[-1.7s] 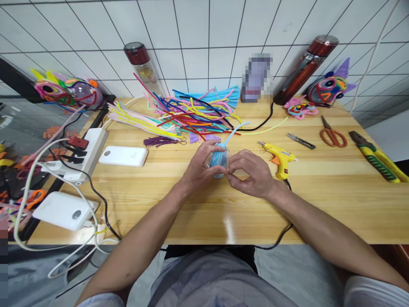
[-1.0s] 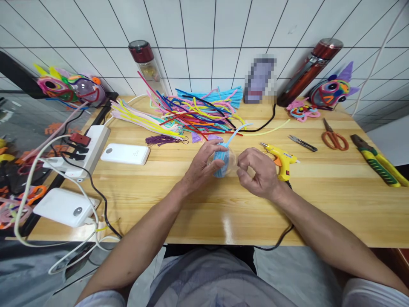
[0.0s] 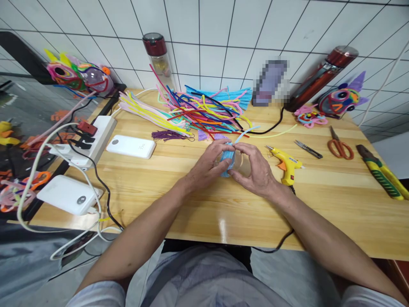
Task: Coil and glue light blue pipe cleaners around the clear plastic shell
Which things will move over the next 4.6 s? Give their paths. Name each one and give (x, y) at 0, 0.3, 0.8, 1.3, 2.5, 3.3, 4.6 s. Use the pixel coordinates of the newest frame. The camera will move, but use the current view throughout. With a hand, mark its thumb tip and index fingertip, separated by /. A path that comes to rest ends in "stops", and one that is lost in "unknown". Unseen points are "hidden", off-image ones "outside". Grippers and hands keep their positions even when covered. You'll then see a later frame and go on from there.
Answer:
clear plastic shell wrapped with light blue pipe cleaner: (228, 160) (227, 160) (228, 160) (229, 159) (230, 152) stops
yellow hot glue gun: (286, 164) (286, 164) (286, 164) (286, 164) (285, 162) (290, 151) (271, 154)
left hand: (232, 162)/(235, 151) (226, 157)/(236, 151) (227, 160)/(236, 151) (231, 163)/(236, 148) stops
right hand: (228, 170)/(232, 147) (228, 170)/(232, 146) (228, 169)/(232, 145) (229, 166)/(232, 143) (281, 168)/(293, 174) (292, 160)/(283, 164) (271, 165)/(262, 172)

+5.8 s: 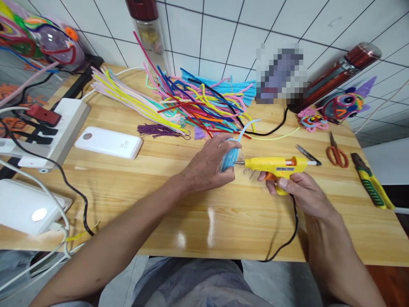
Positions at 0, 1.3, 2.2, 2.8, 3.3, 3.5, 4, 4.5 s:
yellow hot glue gun: (280, 168) (290, 163) (288, 164) (290, 162) (293, 161) (294, 161) (293, 150) (293, 167)
left hand: (227, 168)/(242, 149) (228, 166)/(242, 150) (228, 165)/(242, 152) (228, 165)/(241, 150) (228, 166)/(240, 148) (232, 163)/(239, 149) (236, 161)/(239, 147) (232, 160)/(240, 151)
right hand: (276, 178)/(265, 182) (288, 175)/(274, 174) (285, 175)/(271, 174) (290, 174)/(275, 174) (291, 172)/(281, 177) (294, 170)/(291, 182) (288, 153)/(284, 155) (288, 171)/(288, 171)

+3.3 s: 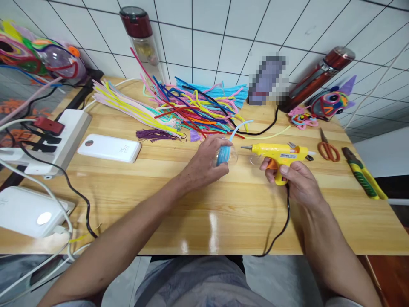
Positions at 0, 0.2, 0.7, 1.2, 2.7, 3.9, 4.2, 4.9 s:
yellow hot glue gun: (281, 156) (282, 156) (283, 147) (285, 163) (280, 167) stops
blue and multicolored pipe cleaner ornament with purple fins: (330, 102) (330, 102) (330, 102) (330, 102) (330, 102) hidden hidden (342, 105)
left hand: (222, 164)/(232, 147) (226, 161)/(231, 147) (229, 159)/(232, 146) (225, 159)/(232, 150) (230, 156)/(228, 148) (222, 165)/(223, 154) (223, 163)/(224, 153) (225, 159)/(226, 152)
right hand: (279, 166)/(272, 172) (281, 164)/(281, 176) (278, 149)/(275, 152) (280, 166)/(281, 167) (222, 169)/(231, 157) unknown

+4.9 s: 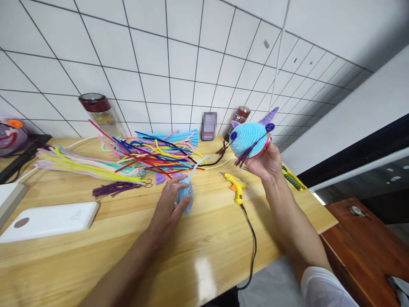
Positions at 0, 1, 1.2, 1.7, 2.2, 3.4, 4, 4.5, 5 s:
blue and multicolored pipe cleaner ornament with purple fins: (251, 140) (242, 153) (246, 145) (243, 134) (244, 135) (251, 150) (261, 151) (265, 151) (260, 142)
left hand: (188, 194)/(189, 187) (186, 193)/(188, 187) (186, 192)/(188, 187) (185, 192)/(187, 186) (185, 193)/(187, 187) (186, 193)/(188, 186) (186, 192)/(188, 186) (186, 193)/(189, 187) (197, 210)/(193, 185)
right hand: (267, 140)/(253, 132) (255, 172)/(244, 135) (261, 163)/(245, 142) (260, 138)/(252, 135) (258, 145)/(258, 133) (265, 151)/(252, 134) (279, 136)/(245, 128) (281, 139)/(250, 133) (270, 134)/(242, 130)

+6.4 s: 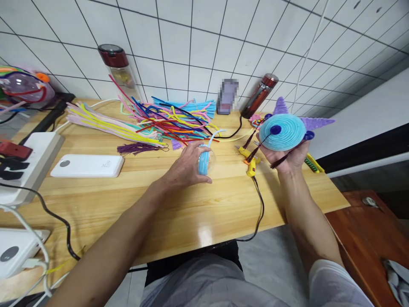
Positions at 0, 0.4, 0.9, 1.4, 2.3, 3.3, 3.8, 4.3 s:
blue and multicolored pipe cleaner ornament with purple fins: (282, 132) (278, 133) (272, 136) (268, 136) (287, 126) (279, 109) (271, 110) (271, 109)
left hand: (210, 183)/(210, 150) (207, 176)/(208, 149) (206, 174)/(207, 150) (206, 173)/(206, 151) (206, 173)/(205, 151) (204, 175)/(207, 152) (203, 175)/(207, 152) (210, 174)/(210, 152)
right hand: (310, 130)/(287, 118) (298, 129)/(282, 119) (292, 138)/(281, 124) (282, 146)/(275, 130) (292, 135)/(308, 107) (269, 107)/(283, 102) (270, 108)/(274, 109) (255, 126)/(257, 131)

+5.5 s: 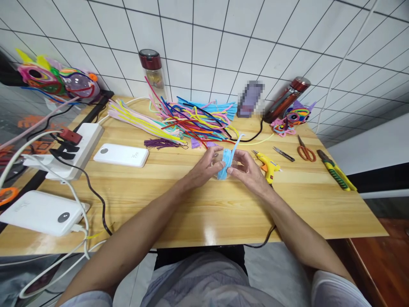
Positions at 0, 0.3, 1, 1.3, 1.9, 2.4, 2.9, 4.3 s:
left hand: (225, 163)/(223, 150) (226, 167)/(224, 152) (229, 171)/(225, 148) (229, 168)/(224, 149) (228, 167)/(224, 148) (228, 171)/(228, 151) (230, 173)/(229, 150) (229, 166)/(227, 155)
right hand: (225, 170)/(229, 153) (226, 172)/(230, 151) (222, 176)/(230, 147) (221, 177)/(228, 148) (234, 164)/(227, 148) (232, 165)/(228, 152) (230, 166)/(229, 148) (230, 158)/(232, 156)

